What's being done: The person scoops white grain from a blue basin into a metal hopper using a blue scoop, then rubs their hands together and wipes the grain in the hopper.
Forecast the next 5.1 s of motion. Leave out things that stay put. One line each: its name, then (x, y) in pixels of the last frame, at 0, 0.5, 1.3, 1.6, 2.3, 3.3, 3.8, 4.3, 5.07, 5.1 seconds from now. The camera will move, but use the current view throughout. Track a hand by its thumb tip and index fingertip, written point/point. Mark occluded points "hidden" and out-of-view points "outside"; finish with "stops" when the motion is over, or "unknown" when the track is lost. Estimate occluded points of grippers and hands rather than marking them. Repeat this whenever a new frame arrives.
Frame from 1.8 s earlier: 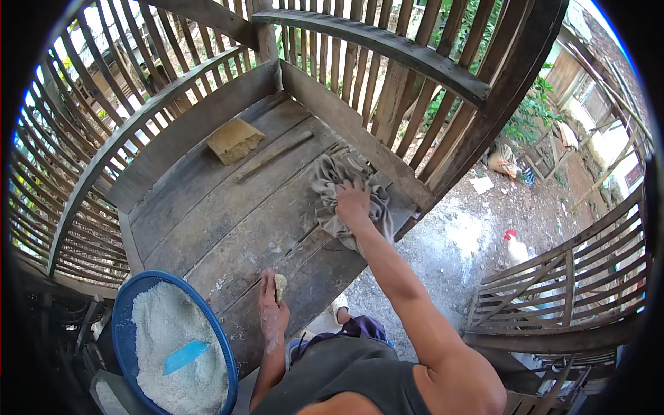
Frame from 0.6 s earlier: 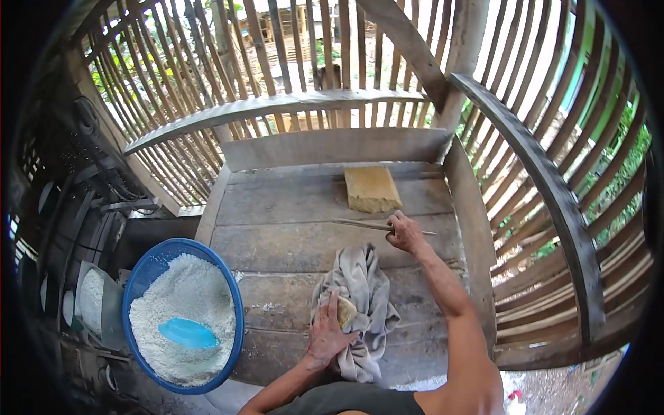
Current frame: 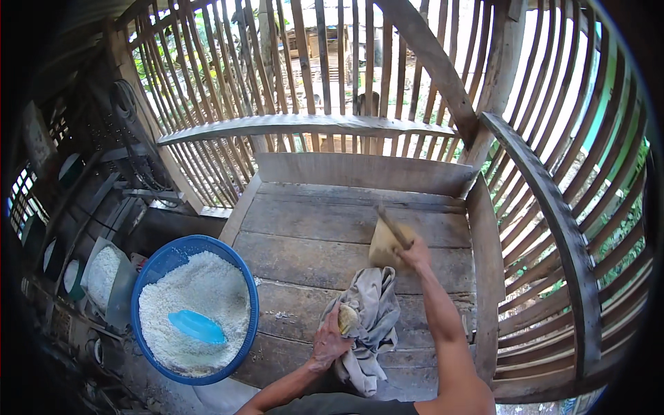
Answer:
grey cloth: (365, 320) (360, 343) (324, 363) (358, 397) hidden hidden hidden hidden hidden hidden
yellowish wooden block: (389, 245) (446, 335) (423, 327) outside hidden hidden hidden hidden hidden hidden
flat wooden stick: (396, 232) (472, 336) (462, 368) hidden hidden hidden hidden hidden hidden hidden
paintbrush with red-tipped handle: (347, 320) (321, 330) (276, 346) (329, 385) outside hidden outside (328, 344) stops
left hand: (353, 337)/(336, 303) (335, 352)/(320, 314) (299, 369)/(278, 333) (345, 414)/(347, 383) outside unknown
right hand: (396, 252)/(411, 243) (465, 345)/(479, 342) (418, 340)/(436, 329) outside/(365, 412) unknown

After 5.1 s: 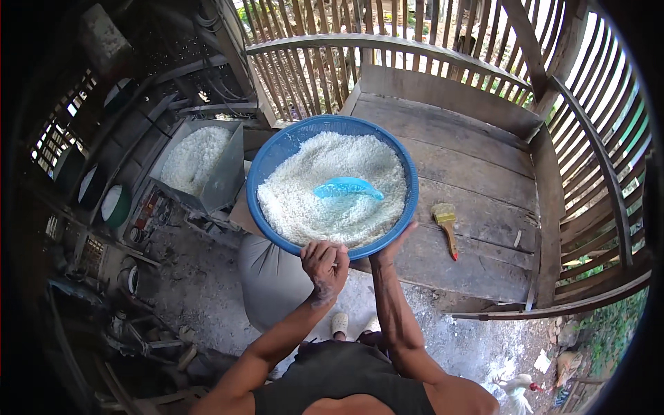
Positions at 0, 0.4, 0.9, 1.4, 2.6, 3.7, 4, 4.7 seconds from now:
left hand: (340, 247)/(341, 253) (309, 245)/(270, 239) (286, 232)/(261, 222) (276, 211)/(272, 208) (256, 175)/(284, 162) (276, 169)/(295, 166) (257, 187)/(266, 185) (324, 267)/(338, 268)
right hand: (419, 224)/(398, 203) (420, 218)/(398, 197) (400, 212)/(399, 212) (415, 205)/(418, 203) (391, 235)/(409, 217) (421, 234)/(408, 214) (456, 245)/(447, 232) (383, 251)/(384, 236)

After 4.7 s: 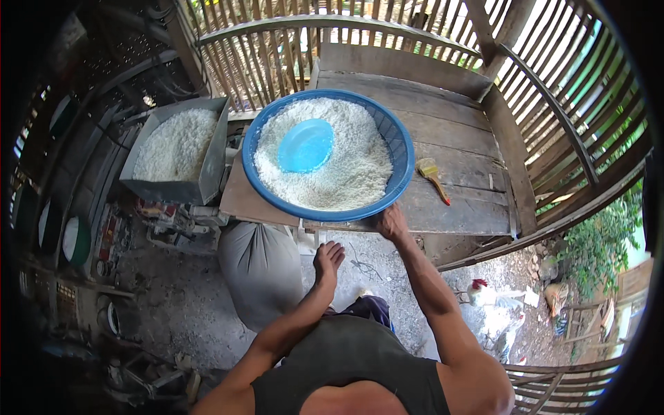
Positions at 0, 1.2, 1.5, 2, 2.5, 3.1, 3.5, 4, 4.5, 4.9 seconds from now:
left hand: (321, 243)/(333, 242) (240, 229)/(253, 240) (161, 129)/(154, 141) (250, 137)/(274, 129) (254, 248)/(263, 242) (282, 328)/(286, 322) (305, 325)/(311, 321) (323, 336)/(326, 336) (322, 332)/(318, 332) (329, 330)/(328, 329)
right hand: (375, 215)/(372, 200) (378, 251)/(361, 256) (389, 242)/(378, 245) (286, 190)/(271, 139) (346, 185)/(358, 168) (363, 128)/(362, 141) (356, 246)/(360, 257) (353, 230)/(353, 236) (313, 193)/(317, 195) (336, 209)/(333, 211)

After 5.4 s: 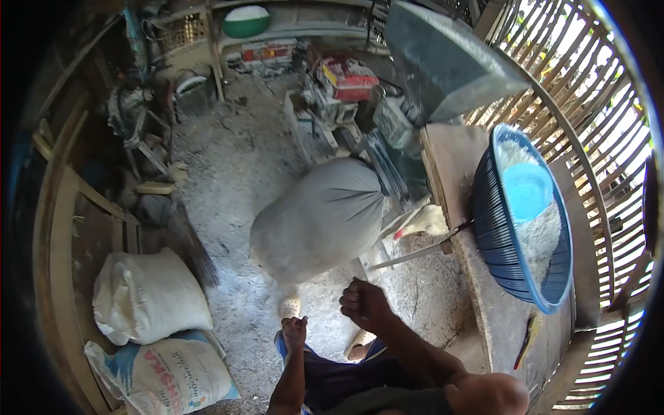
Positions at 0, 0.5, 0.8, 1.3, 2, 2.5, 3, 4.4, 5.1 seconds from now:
large blue basin of white grain: (524, 219) (524, 219) (524, 219) (524, 219) (524, 219) (524, 219) (524, 219) (510, 203) (517, 197)
light blue plastic scoop: (527, 191) (527, 191) (527, 191) (527, 191) (527, 191) (527, 191) (506, 192) (525, 231) (491, 221)
left hand: (305, 320)/(300, 326) (249, 334)/(246, 337) (248, 300)/(247, 301) (317, 252)/(320, 255) (293, 261)/(300, 253) (248, 304)/(248, 296) (477, 219)/(466, 194) (454, 162)/(442, 141) (436, 140)/(439, 136)
right hand: (354, 281)/(358, 290) (552, 243)/(553, 237) (559, 228)/(554, 237) (549, 239)/(571, 215) (355, 350)/(361, 348) (421, 339)/(420, 319) (530, 173)/(520, 198) (540, 228)/(536, 229) (519, 223)/(510, 223)

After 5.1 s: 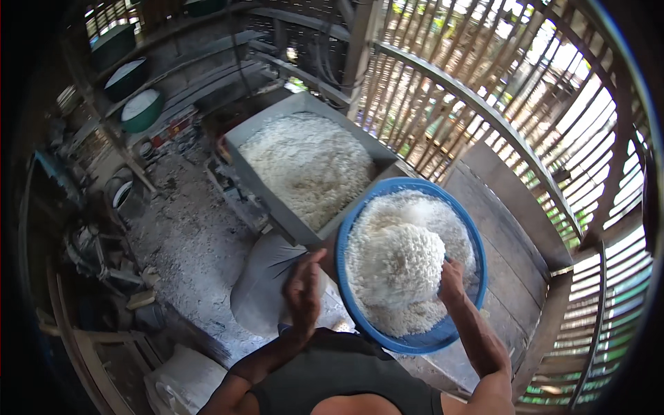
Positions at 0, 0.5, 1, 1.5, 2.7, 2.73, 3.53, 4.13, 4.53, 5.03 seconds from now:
light blue plastic scoop: (407, 266) (439, 214) (374, 89) (378, 107) (418, 250) (421, 241) (440, 211) (470, 267) (401, 277) (423, 282)
left hand: (316, 266)/(320, 254) (324, 272)/(325, 262) (345, 279)/(334, 259) (343, 221)/(367, 220) (347, 232)/(357, 237) (346, 232)/(356, 236) (366, 191)/(386, 202) (341, 228)/(358, 226) (359, 254)/(359, 242) (353, 228)/(347, 215)
right hand: (436, 256)/(428, 256) (467, 205)/(457, 204) (397, 65)/(391, 62) (415, 94)/(407, 82) (434, 243)/(419, 237) (437, 235)/(423, 226) (453, 225)/(447, 206) (487, 263)/(483, 256) (430, 281)/(426, 281) (447, 278)/(441, 277)

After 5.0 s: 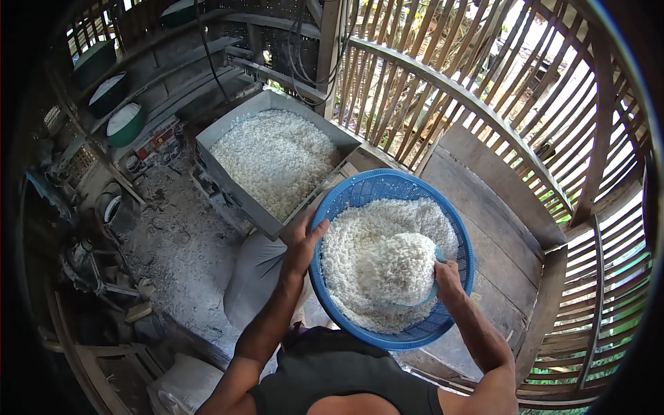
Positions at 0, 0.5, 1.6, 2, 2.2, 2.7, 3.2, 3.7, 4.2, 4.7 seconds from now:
light blue plastic scoop: (405, 270) (420, 263) (379, 157) (323, 52) (288, 89) (443, 183) (406, 244) (422, 233) (374, 259) (405, 252)
left hand: (323, 220)/(319, 208) (344, 225)/(350, 217) (304, 266)/(307, 260) (297, 275)/(295, 280) (290, 275)/(299, 293) (358, 311)/(365, 290) (358, 291)/(363, 281) (355, 287)/(360, 278) (355, 301)/(365, 297) (344, 271)/(347, 261)
right hand: (429, 264)/(423, 264) (440, 268)/(435, 267) (412, 149)/(402, 152) (346, 45)/(339, 38) (314, 75)/(303, 57) (471, 181)/(463, 169) (432, 240)/(427, 223) (440, 231)/(435, 216) (401, 259)/(398, 260) (427, 249)/(422, 247)

